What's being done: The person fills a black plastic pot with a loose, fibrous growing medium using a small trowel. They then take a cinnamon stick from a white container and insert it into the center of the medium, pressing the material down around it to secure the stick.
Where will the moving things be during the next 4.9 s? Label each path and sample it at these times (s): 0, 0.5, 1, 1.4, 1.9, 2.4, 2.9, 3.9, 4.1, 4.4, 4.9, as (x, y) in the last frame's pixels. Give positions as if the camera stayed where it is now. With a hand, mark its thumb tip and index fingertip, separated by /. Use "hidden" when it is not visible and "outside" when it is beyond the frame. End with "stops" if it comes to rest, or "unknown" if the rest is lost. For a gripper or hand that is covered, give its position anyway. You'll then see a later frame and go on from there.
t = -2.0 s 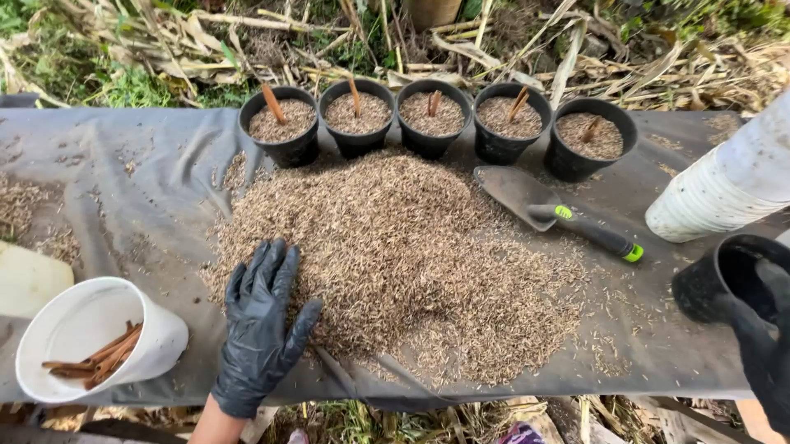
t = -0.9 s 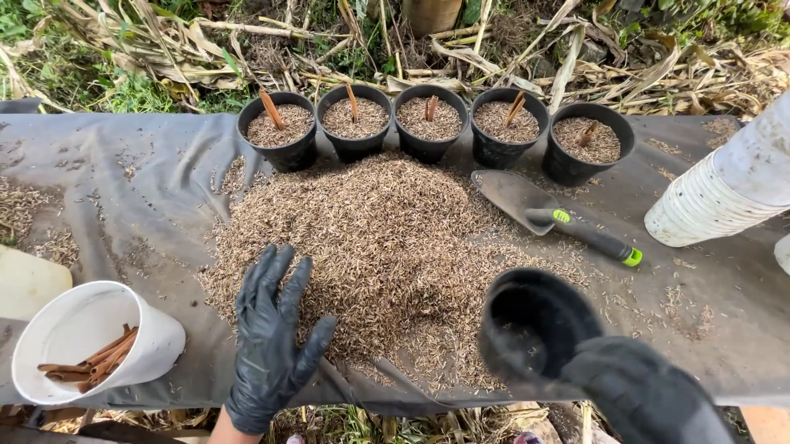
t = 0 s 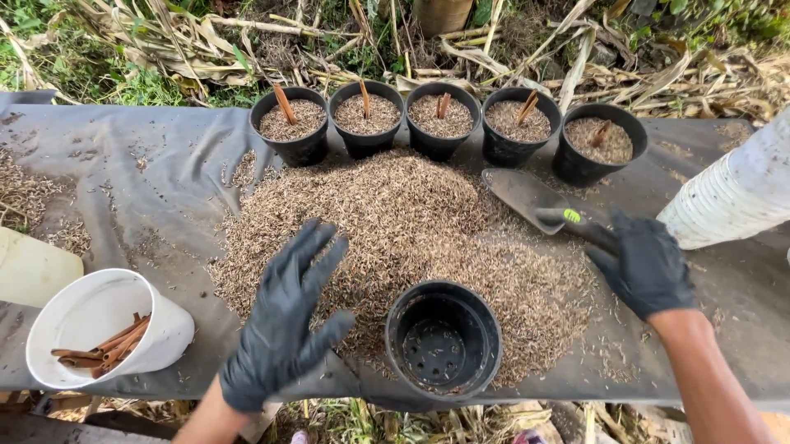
small trowel with black and green handle: (560, 215) (575, 213) (488, 217) (509, 221) (547, 219) (542, 242) (472, 281) (478, 239) (482, 240) (493, 235) (524, 212)
left hand: (353, 311)/(344, 234) (396, 205)/(380, 161) (469, 215)/(452, 181) (469, 207)/(463, 174) (428, 402)/(443, 306) (405, 359)/(394, 319) (408, 348)/(378, 341) (425, 254)/(424, 211) (448, 234)/(448, 199) (445, 234)/(452, 198) (410, 386)/(392, 341)
right hand: (582, 247)/(594, 230) (603, 220)/(593, 202) (508, 235)/(501, 211) (522, 238)/(518, 215) (554, 239)/(552, 217) (561, 256)/(544, 225) (553, 256)/(480, 252) (503, 250)/(498, 234) (506, 253)/(498, 231) (511, 249)/(506, 224) (540, 225)/(526, 204)

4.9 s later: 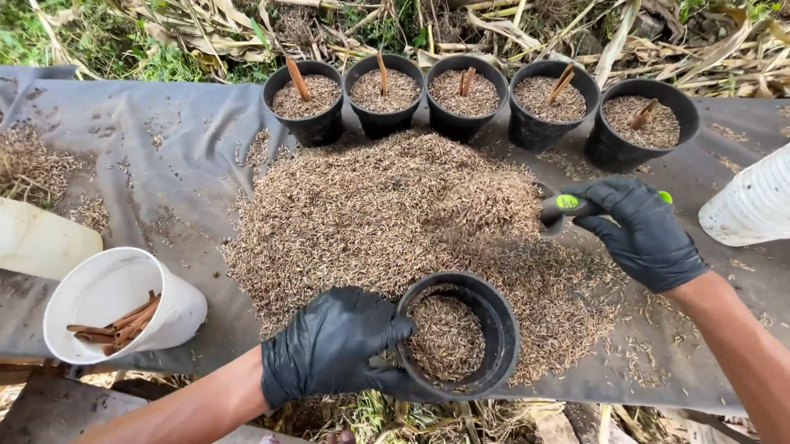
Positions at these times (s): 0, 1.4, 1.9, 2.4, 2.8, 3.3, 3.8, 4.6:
black plastic pot: (457, 334) (473, 317) (472, 321) (469, 323) (478, 363) (478, 347) (470, 345) (484, 336)
small trowel with black and green handle: (557, 203) (569, 248) (546, 274) (587, 264) (670, 216) (621, 233) stops
left hand: (425, 382)/(407, 334) (452, 391)/(451, 336) (450, 392)/(432, 351) (441, 383)/(428, 350) (426, 390)/(427, 380) (446, 391)/(432, 368) (443, 411)/(438, 341) (206, 332)/(186, 286)
right hand: (573, 218)/(558, 195) (626, 210)/(603, 214) (625, 224)/(668, 214) (620, 229)/(651, 271) (706, 223)/(648, 208) (627, 253)/(615, 235) (475, 430)/(471, 328) (515, 395)/(478, 355)

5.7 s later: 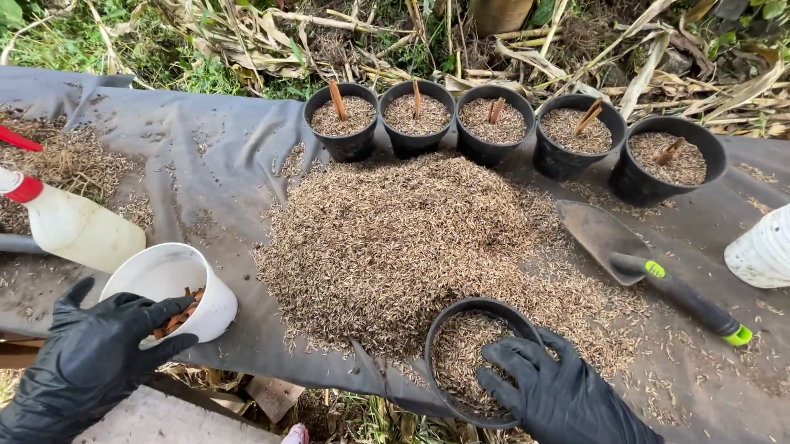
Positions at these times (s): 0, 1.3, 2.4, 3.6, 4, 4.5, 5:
cinnamon stick: hidden (180, 281) (530, 354) (492, 360) (495, 367) (487, 354) (487, 354)
left hand: (188, 342)/(193, 297) (147, 275)/(169, 252) (480, 428)/(505, 292) (461, 432)/(491, 290) (460, 425)/(488, 289) (462, 430)/(480, 295) (460, 429)/(448, 358)
right hand: (518, 398)/(483, 374) (552, 427)/(496, 369) (507, 365)/(501, 352) (480, 370)/(479, 351) (481, 372)/(481, 364) (507, 383)/(499, 318) (535, 435)/(528, 361)

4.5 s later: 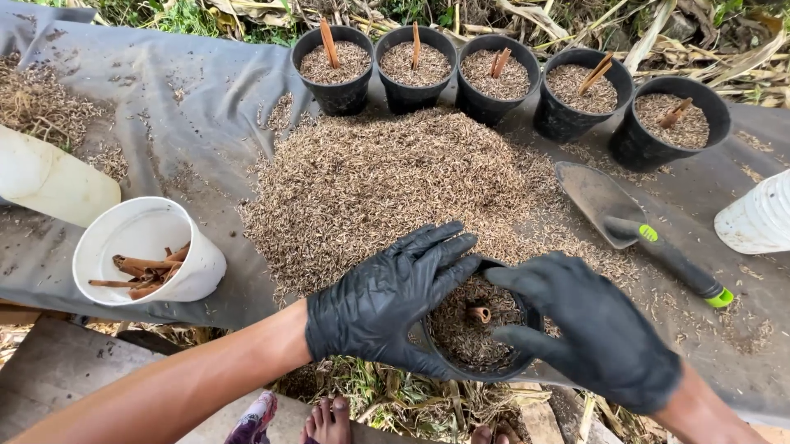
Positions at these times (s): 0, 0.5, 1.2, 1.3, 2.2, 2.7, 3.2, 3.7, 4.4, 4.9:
left hand: (452, 381)/(474, 250) (450, 380)/(438, 314) (457, 379)/(481, 312) (459, 380)/(487, 314) (459, 375)/(463, 337) (466, 386)/(476, 333) (464, 373)/(454, 335) (470, 382)/(497, 310) (460, 362)/(471, 321) (436, 309)/(464, 291)
right hand: (496, 338)/(491, 275) (521, 386)/(519, 316) (490, 392)/(486, 330) (491, 394)/(482, 320) (483, 394)/(485, 350) (489, 418)/(482, 319) (490, 410)/(486, 328) (482, 399)/(470, 323) (468, 367)/(475, 329) (535, 317)/(516, 280)

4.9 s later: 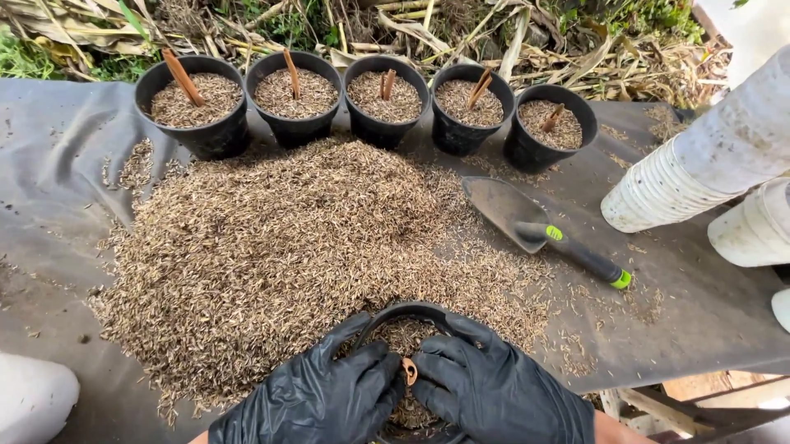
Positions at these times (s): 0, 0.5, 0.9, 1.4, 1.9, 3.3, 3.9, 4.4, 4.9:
left hand: (365, 378)/(393, 348) (330, 350)/(370, 320) (375, 371)/(395, 350) (378, 376)/(386, 337) (425, 345)/(409, 352) (412, 306)/(426, 279) (413, 313)/(424, 286) (397, 310)/(424, 280) (388, 307)/(429, 281)
right hand: (472, 365)/(444, 328) (475, 359)/(448, 319) (476, 369)/(454, 324) (432, 405)/(416, 396) (423, 397)/(426, 398) (429, 384)/(426, 393) (428, 357)/(441, 364) (462, 329)/(452, 325) (537, 350)/(519, 288)

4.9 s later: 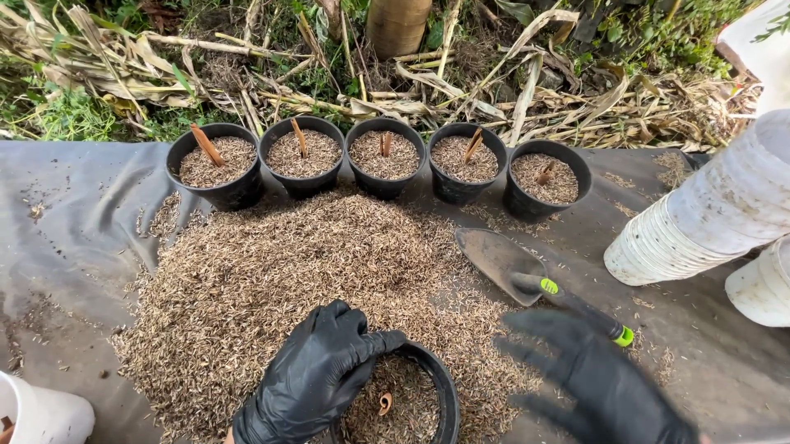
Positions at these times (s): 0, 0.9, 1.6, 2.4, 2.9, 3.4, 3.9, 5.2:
black plastic pot: (395, 398) (395, 398) (395, 398) (395, 398) (395, 398) (395, 398) (397, 409) (388, 383)
small trowel with black and green handle: (538, 284) (528, 282) (470, 291) (469, 291) (473, 288) (482, 292) (490, 281) (521, 329)
left hand: (369, 352)/(406, 328) (373, 347)/(397, 321) (394, 309)/(394, 263) (387, 308)/(393, 264) (377, 315)/(379, 265) (340, 347)/(346, 296) (361, 412)/(319, 397) (366, 443)/(345, 360)
right hand: (511, 401)/(491, 338) (554, 308)/(545, 279) (497, 309)/(474, 284) (496, 313)/(480, 283) (499, 310)/(491, 288) (509, 316)/(502, 288) (511, 297)/(518, 278) (575, 358)/(546, 311)

